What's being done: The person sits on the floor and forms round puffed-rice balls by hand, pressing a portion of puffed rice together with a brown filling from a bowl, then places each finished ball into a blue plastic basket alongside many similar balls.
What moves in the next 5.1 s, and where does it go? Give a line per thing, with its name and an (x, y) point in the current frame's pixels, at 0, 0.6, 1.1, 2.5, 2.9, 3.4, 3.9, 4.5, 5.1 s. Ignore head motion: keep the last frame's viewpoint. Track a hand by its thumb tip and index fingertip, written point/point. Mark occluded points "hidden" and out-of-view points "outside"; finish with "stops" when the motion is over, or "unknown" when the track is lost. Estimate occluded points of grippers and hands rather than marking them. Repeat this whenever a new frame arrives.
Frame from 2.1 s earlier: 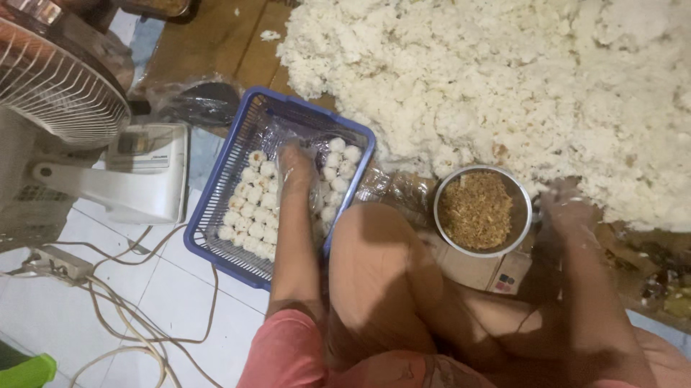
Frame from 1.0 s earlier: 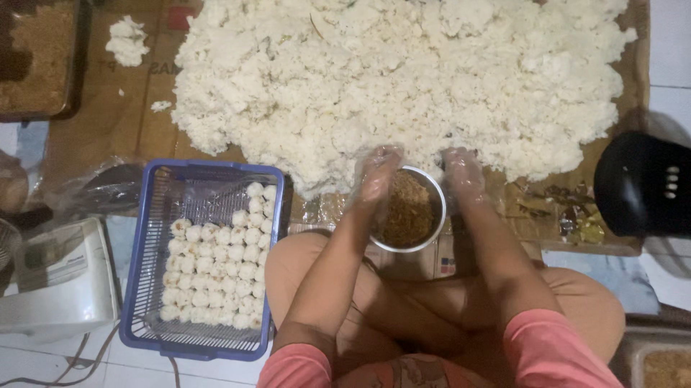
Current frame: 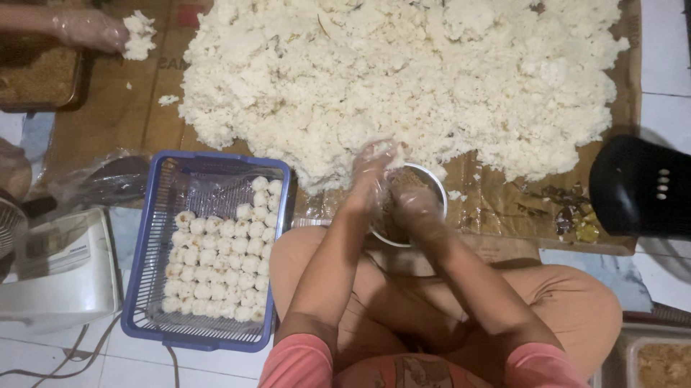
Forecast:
white filled rice ball: (391, 157) (397, 165) (403, 166) (385, 166) (383, 161) (389, 165) (372, 145) (255, 199) (247, 196)
left hand: (394, 143)/(376, 139) (388, 157)/(400, 158) (385, 140)/(398, 138) (384, 140)/(392, 150) (370, 141)/(376, 148) (397, 153)/(402, 165) (397, 156)/(391, 139) (261, 188)/(252, 185) (419, 158)/(417, 152)
right hand: (383, 203)/(388, 197) (412, 166)/(411, 163) (415, 164)/(407, 155) (385, 166)/(379, 154) (409, 130)/(400, 114) (438, 168)/(443, 167) (503, 176)/(517, 177) (503, 163)/(515, 152) (466, 181)/(469, 172)

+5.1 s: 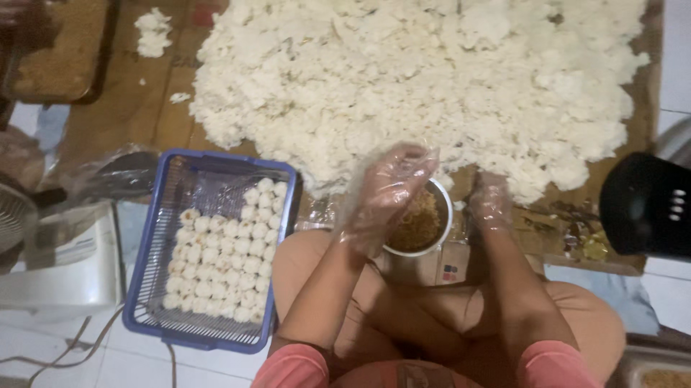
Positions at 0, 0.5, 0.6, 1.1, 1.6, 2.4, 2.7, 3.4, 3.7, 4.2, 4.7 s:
white filled rice ball: hidden hidden hidden (414, 173) (391, 162) (400, 166) (404, 176) (400, 173) (401, 166) (393, 175) (409, 165)
left hand: (425, 167)/(424, 160) (410, 153)/(412, 155) (413, 159)/(414, 160) (403, 147)/(414, 150) (366, 140)/(383, 153) (395, 154)/(402, 150) (409, 162)/(414, 153) (397, 151)/(407, 145) (401, 162)/(402, 148) (382, 142)/(393, 162) (391, 148)/(405, 162)
right hand: (473, 190)/(476, 182) (452, 155)/(445, 143) (455, 163)/(448, 153) (424, 176)/(422, 169) (405, 169)/(404, 155) (410, 188)/(410, 190) (407, 170)/(404, 162) (409, 183)/(407, 179) (418, 181)/(416, 183) (382, 192)/(383, 169) (433, 144)/(409, 151)

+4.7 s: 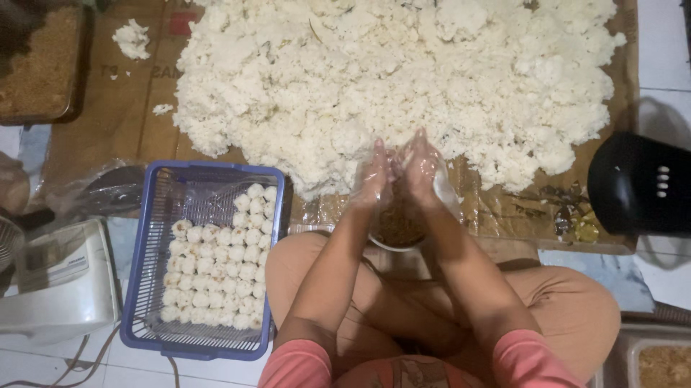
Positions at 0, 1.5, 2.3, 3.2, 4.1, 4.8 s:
white filled rice ball: (397, 162) (254, 186) (242, 190) stops
small clump of white rice: hidden hidden hidden hidden (398, 134) (380, 132)
left hand: (379, 145)/(394, 158) (242, 182)/(240, 185) (391, 156)/(370, 136) (383, 146)/(373, 139) (394, 129)/(396, 118) (373, 128)/(370, 119)
right hand: (420, 138)/(397, 147) (470, 172)/(468, 168) (497, 174)/(507, 163) (445, 142)/(438, 147) (408, 133)/(403, 125) (382, 134)/(380, 122)

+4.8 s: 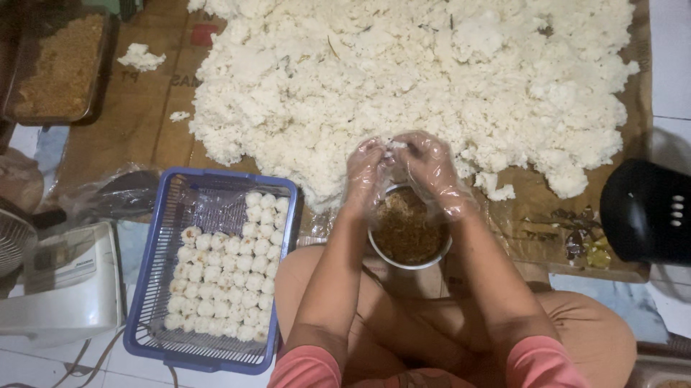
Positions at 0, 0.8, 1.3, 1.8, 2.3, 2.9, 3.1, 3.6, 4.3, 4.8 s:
left hand: (386, 143)/(383, 134) (384, 149)/(382, 139) (394, 147)/(395, 146) (393, 150)/(393, 143) (394, 151)/(387, 149) (397, 153)/(393, 149) (395, 153)/(393, 145) (393, 154)/(391, 144) (388, 149)/(387, 141) (388, 153)/(387, 146)
right hand: (395, 150)/(393, 138) (405, 144)/(402, 138) (405, 149)/(399, 143) (405, 146)/(399, 145) (397, 151)/(398, 141) (400, 151)/(400, 143) (409, 145)/(405, 141) (407, 149)/(401, 143) (408, 144)/(405, 137) (417, 154)/(423, 152)

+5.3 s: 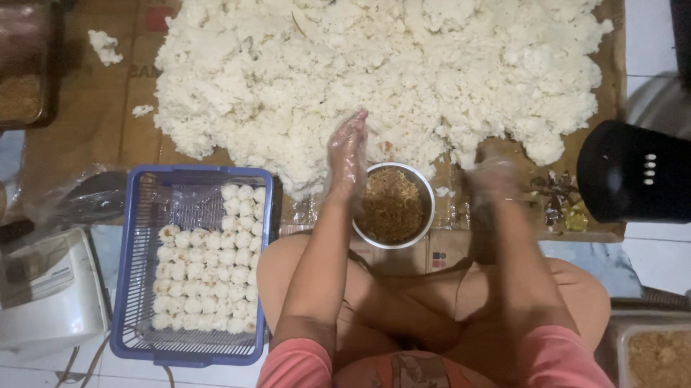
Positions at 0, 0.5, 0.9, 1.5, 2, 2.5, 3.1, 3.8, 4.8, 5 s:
metal bowl of brown filling: (393, 206) (393, 206) (393, 209) (393, 223) (407, 214) (404, 213) (411, 221) (417, 224) (398, 192) (394, 192)
left hand: (360, 124)/(362, 114) (346, 125)/(348, 121) (354, 193)/(356, 190) (367, 206)/(363, 201) (372, 199)/(371, 198) (373, 195)/(374, 193) (391, 221)/(388, 212) (395, 229)/(389, 210) (380, 164)/(371, 152) (378, 153)/(374, 150)
right hand: (474, 171)/(483, 155) (433, 131)/(447, 114) (367, 141)/(372, 152) (399, 162)/(394, 157) (471, 128)/(461, 127) (453, 179)/(435, 150) (362, 162)/(365, 163) (375, 201)/(373, 164) (464, 156)/(470, 144) (467, 163)/(473, 157)

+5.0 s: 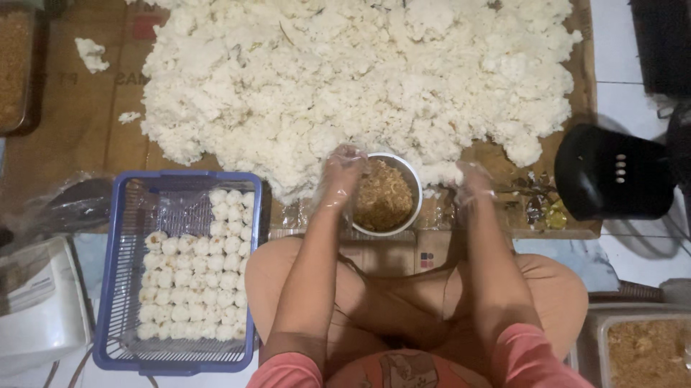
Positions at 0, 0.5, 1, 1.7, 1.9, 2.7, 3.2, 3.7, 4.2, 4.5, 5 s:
white rice portion with filling: hidden hidden hidden (364, 164) (372, 153) (369, 161) (372, 163) (372, 161) (373, 175) (371, 166) (369, 162)
left hand: (366, 157)/(362, 154) (358, 149)/(354, 142) (350, 146)/(351, 143) (357, 138)/(378, 161) (360, 140)/(367, 146) (357, 150)/(371, 147) (370, 148)/(370, 147) (367, 147)/(360, 139) (363, 160)/(374, 161) (377, 168)/(379, 155) (359, 157)/(368, 150)
right hand: (452, 166)/(458, 161) (441, 155)/(440, 141) (440, 132)/(446, 133) (365, 150)/(357, 140) (410, 137)/(420, 124) (380, 150)/(375, 147) (372, 148)/(376, 152) (369, 213)/(375, 208) (383, 166)/(379, 164) (382, 162)/(379, 163) (391, 169)/(385, 176)

